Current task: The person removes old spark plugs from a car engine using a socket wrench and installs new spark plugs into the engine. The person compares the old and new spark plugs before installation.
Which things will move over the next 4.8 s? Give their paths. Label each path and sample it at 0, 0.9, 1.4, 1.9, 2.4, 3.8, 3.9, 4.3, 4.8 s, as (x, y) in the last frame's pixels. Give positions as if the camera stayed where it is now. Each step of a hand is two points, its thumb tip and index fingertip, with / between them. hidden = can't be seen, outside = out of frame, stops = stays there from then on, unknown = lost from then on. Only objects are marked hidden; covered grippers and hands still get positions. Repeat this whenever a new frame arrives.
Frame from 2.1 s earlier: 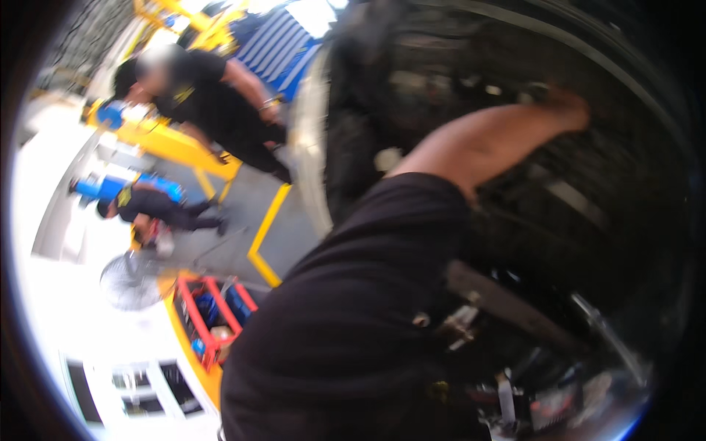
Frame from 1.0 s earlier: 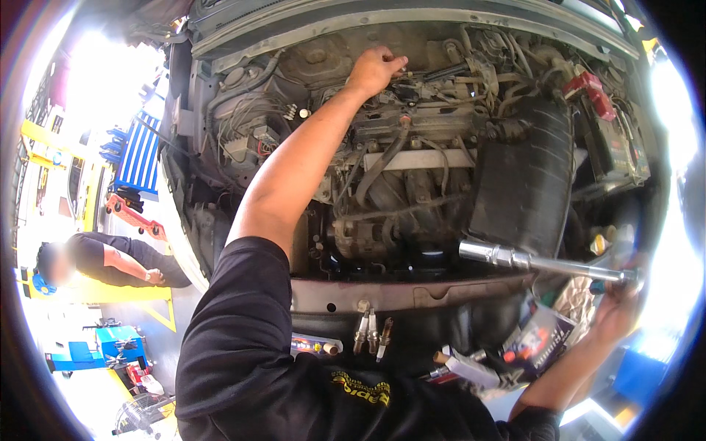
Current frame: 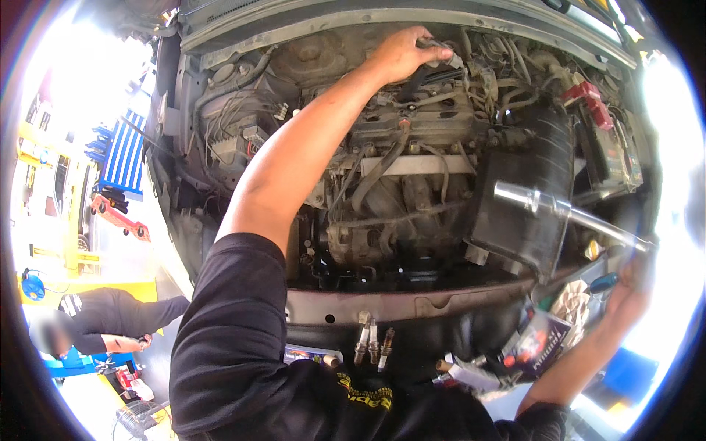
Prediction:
chrome ratchet wrench with extension and socket: (590, 222) (435, 35) (412, 68) (428, 65) (422, 61) (436, 62) (446, 58) (437, 58) (438, 58)
black ignition coil: (428, 60) (401, 75) stops
left hand: (452, 54)/(428, 40) (393, 58)/(386, 53) (421, 69)/(418, 70) (419, 82)/(410, 75) (421, 77)/(410, 57) (422, 47)/(420, 58) (426, 50)/(424, 60) (422, 47)/(421, 53) (422, 46)/(423, 54)
right hand: (657, 256)/(650, 237) (433, 14)/(461, 8) (417, 60)/(431, 59) (464, 77)/(464, 66) (448, 68)/(462, 68) (447, 70)/(457, 60) (461, 65)/(466, 49) (452, 61)/(466, 55) (451, 62)/(472, 64)

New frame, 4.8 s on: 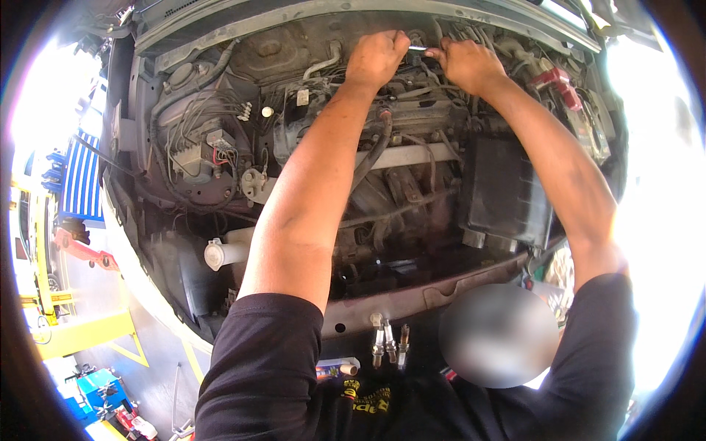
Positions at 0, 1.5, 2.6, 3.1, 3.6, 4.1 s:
chrome ratchet wrench with extension and socket: (415, 47) (386, 23) (195, 232) (197, 230) (193, 229) (204, 221)
black ignition coil: (373, 66) (373, 66) (403, 51) (384, 77) (387, 82) hidden
small metal bolt: hidden hidden hidden (211, 196) (219, 195) (240, 197)
left hand: (401, 35)/(397, 44) outside (139, 188)/(167, 217) (216, 214)/(218, 159) (222, 201)/(225, 154) (234, 204)/(248, 191)
right hand: (430, 52)/(447, 53) outside/(483, 3) (396, 52)/(401, 24) (384, 79)/(380, 61) (387, 84)/(383, 67) (321, 101)/(305, 81)

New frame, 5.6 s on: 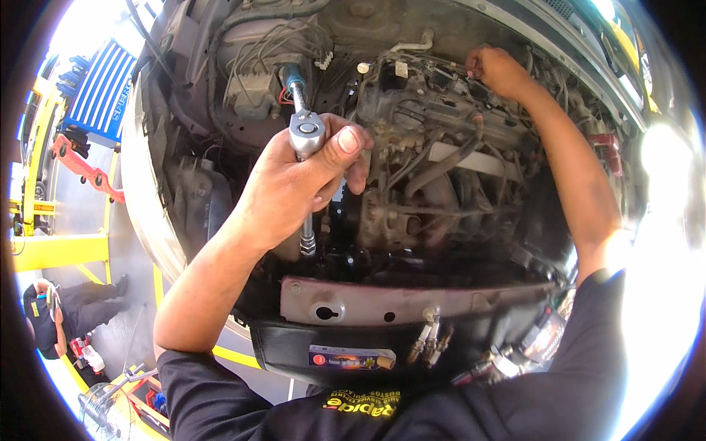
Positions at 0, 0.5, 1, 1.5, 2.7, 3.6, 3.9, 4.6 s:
chrome ratchet wrench with extension and socket: (307, 152) (309, 152) (309, 154) (311, 150) (314, 152) hidden (560, 415) (626, 321)
small metal bolt: (472, 73) (474, 70) (477, 66) outside hidden hidden hidden hidden
left hand: (351, 123)/(367, 145) (354, 129)/(368, 146) (359, 135)/(365, 151) (356, 138)/(365, 152) (368, 142)/(364, 176) unknown
right hand: (475, 71)/(475, 69) (471, 69)/(473, 62) (480, 65)/(483, 61) outside (521, 103)/(520, 97) unknown

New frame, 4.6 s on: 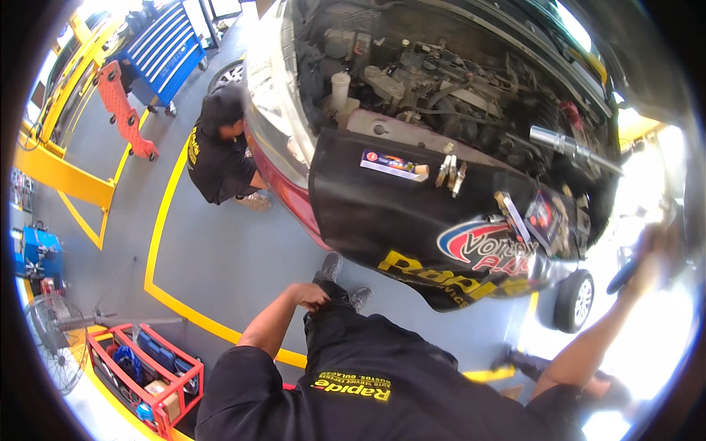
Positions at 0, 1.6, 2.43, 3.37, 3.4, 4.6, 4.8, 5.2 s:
chrome ratchet wrench with extension and socket: (596, 158) (594, 201) (564, 214) (654, 250) (646, 230) (492, 50) stops
left hand: (320, 303)/(321, 299) (256, 319)/(260, 317) (303, 131)/(310, 129) (238, 239)/(241, 241) (236, 240)/(239, 242) (462, 49)/(463, 52) (479, 69)/(484, 73) (465, 70)/(466, 71)
right hand: (659, 224)/(659, 208) (653, 272)/(660, 255) (618, 303)/(633, 288) (659, 209)/(677, 212) (632, 193)/(654, 194) (295, 186)/(305, 180) (322, 164)/(335, 158) (350, 132)/(364, 126)

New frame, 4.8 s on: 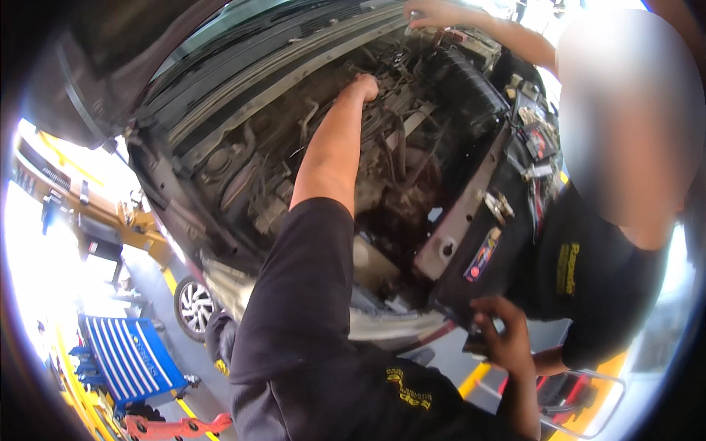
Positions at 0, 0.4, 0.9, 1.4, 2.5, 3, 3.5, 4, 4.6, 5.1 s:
left hand: (373, 90)/(376, 86) (370, 104)/(367, 102) (355, 114)/(348, 110) (355, 108)/(349, 112) (350, 92)/(348, 94) (373, 112)/(364, 108) (357, 105)/(355, 94) (353, 109)/(349, 104) (356, 117)/(349, 114) (357, 118)/(350, 108)
right hand: (480, 320)/(478, 307) (472, 288)/(470, 273) (401, 141)/(402, 133) (379, 111)/(377, 102) (375, 114)/(374, 100) (371, 98)/(378, 86) (371, 96)/(378, 85) (394, 104)/(389, 94) (400, 75)/(391, 60) (397, 76)/(410, 55)

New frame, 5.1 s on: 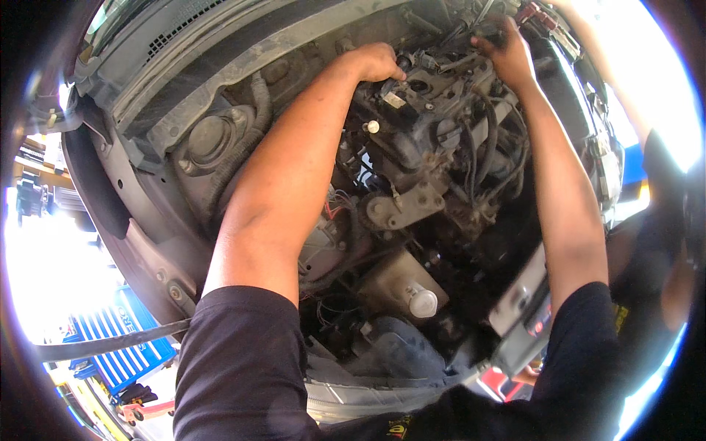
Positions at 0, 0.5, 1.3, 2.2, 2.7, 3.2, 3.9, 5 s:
black ignition coil: (406, 64) (407, 61) (420, 50) (396, 75) (396, 75) hidden hidden hidden
left hand: (404, 80)/(391, 63) (405, 81)/(391, 67) (409, 70)/(396, 62) (372, 61)/(364, 59) (350, 45)/(344, 44) (419, 116)/(401, 100) (358, 145)/(348, 132) (363, 149)/(355, 139)
right hand: (474, 37)/(494, 15) (435, 25)/(458, 21) (459, 60)/(460, 56) (522, 383)/(519, 338) (509, 407)/(508, 371) (509, 437)/(515, 414) outside/(509, 429) outside/(506, 429)

